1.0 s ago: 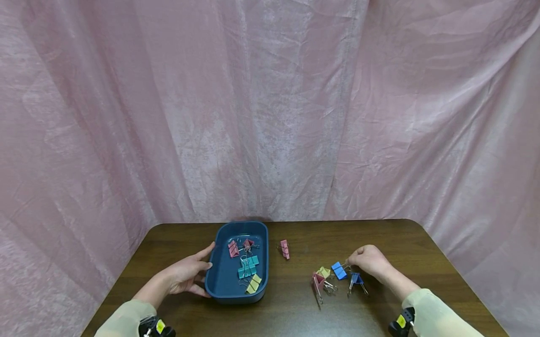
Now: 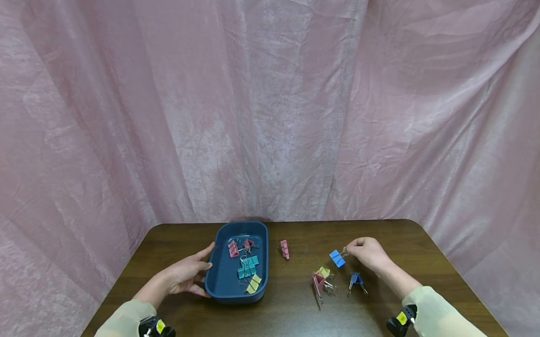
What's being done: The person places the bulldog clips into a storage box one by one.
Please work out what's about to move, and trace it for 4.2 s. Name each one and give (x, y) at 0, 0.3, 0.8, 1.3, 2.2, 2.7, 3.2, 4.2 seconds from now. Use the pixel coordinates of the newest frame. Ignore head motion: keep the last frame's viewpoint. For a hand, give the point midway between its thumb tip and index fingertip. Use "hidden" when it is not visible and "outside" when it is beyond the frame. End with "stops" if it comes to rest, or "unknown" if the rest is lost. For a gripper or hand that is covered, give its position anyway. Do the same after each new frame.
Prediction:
blue bulldog clip: (338, 258) (338, 256) (338, 248) (339, 244) (336, 239) (333, 236) (327, 234) (312, 228)
right hand: (343, 250) (342, 246) (342, 241) (343, 236) (340, 230) (338, 226) (332, 224) (317, 217)

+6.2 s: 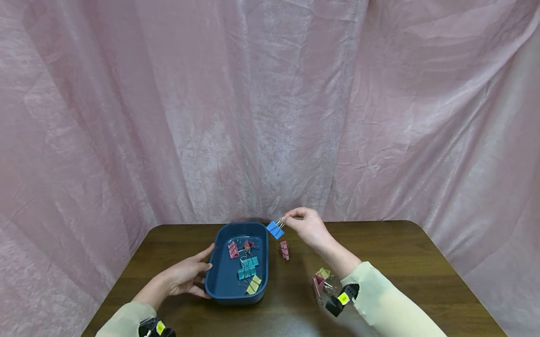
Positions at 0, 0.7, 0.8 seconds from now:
blue bulldog clip: (276, 229) (258, 243) (255, 244)
right hand: (281, 219) (261, 231) (258, 233)

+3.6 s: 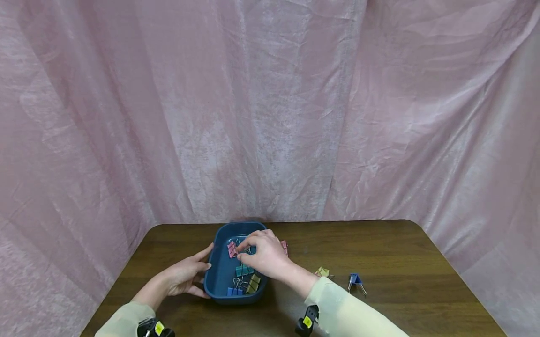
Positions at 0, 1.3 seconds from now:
right hand: (235, 253) (272, 224)

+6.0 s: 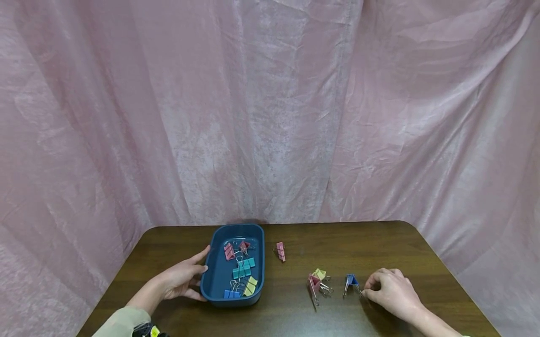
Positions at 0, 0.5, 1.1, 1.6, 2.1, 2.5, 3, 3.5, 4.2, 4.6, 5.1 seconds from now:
blue bulldog clip: (352, 282) (352, 282) (352, 281) (352, 281) (352, 281) (352, 280) (351, 279) (350, 279) (352, 268) (350, 257) (340, 247)
right hand: (361, 291) (361, 290) (361, 289) (358, 290) (358, 292) (359, 292) (359, 289) (358, 283) (359, 269) (357, 258) (347, 248)

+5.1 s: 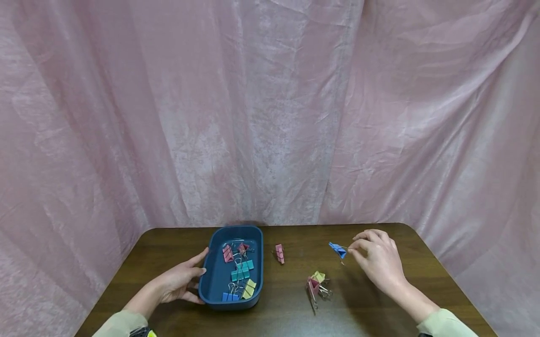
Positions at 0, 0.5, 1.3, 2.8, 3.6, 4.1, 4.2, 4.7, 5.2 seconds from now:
blue bulldog clip: (339, 250) (324, 244) (300, 237) (260, 235) (239, 239) (230, 247) (228, 249) (225, 252) (228, 269)
right hand: (346, 251) (332, 243) (308, 235) (269, 231) (247, 236) (238, 244) (236, 245) (234, 247) (232, 244)

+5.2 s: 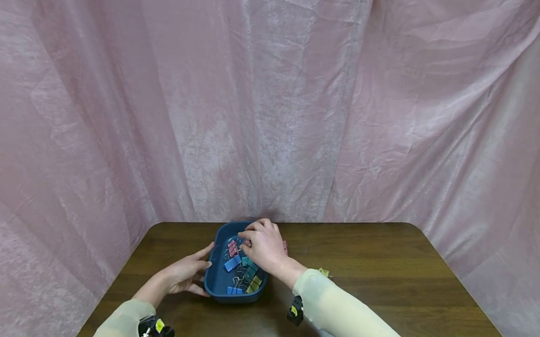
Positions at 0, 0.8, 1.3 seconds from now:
right hand: (237, 239) (241, 233) (255, 229)

